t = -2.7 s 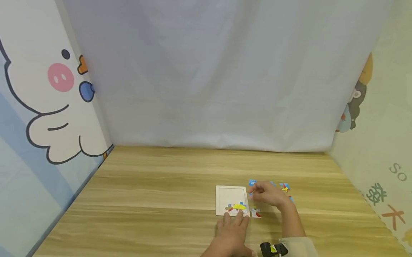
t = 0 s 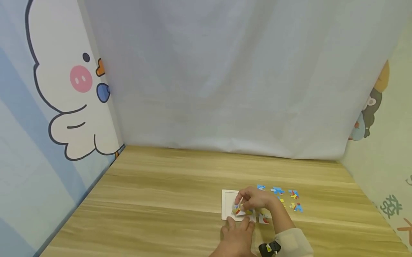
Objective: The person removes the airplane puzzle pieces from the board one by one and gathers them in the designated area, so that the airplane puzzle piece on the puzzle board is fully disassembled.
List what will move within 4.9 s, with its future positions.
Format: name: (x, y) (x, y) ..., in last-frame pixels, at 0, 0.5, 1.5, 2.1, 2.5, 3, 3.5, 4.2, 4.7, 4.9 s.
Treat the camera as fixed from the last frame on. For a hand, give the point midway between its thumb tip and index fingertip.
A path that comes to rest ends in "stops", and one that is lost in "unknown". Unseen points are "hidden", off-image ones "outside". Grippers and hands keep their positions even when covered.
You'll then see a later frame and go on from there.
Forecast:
white, red and yellow puzzle piece: (239, 211) (243, 208) (258, 206) (269, 211) (276, 214) (283, 219) (285, 219) stops
left hand: (251, 234) (251, 234) (251, 234) (251, 234) (251, 234) (252, 234) (252, 234) (251, 233) (249, 229) (246, 221)
right hand: (235, 203) (239, 200) (254, 197) (266, 202) (271, 205) (278, 209) (280, 210) (281, 206) (270, 205) (266, 201)

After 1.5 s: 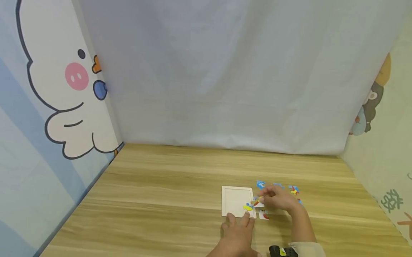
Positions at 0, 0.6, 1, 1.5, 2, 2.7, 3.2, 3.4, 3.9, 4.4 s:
white, red and yellow puzzle piece: (257, 203) (269, 207) (276, 211) (283, 215) (285, 215) stops
left hand: (251, 230) (251, 230) (251, 230) (252, 231) (252, 231) (252, 230) (250, 226) (246, 217) (235, 206) (232, 200)
right hand: (254, 194) (266, 198) (271, 201) (278, 206) (280, 206) (281, 202) (270, 201) (266, 197) (254, 196) (245, 200)

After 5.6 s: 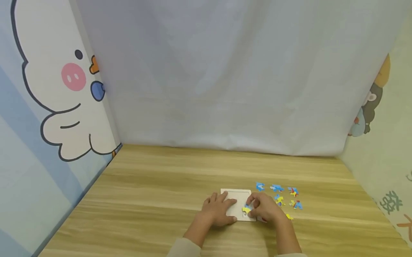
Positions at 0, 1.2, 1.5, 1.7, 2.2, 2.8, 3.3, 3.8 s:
yellow, blue and white puzzle piece: (248, 210) (252, 210) (258, 212) (260, 212) (264, 211) (270, 207) (280, 209) (297, 212)
right hand: (243, 205) (248, 202) (252, 204) (255, 204) (260, 203) (266, 199) (274, 201) (289, 204)

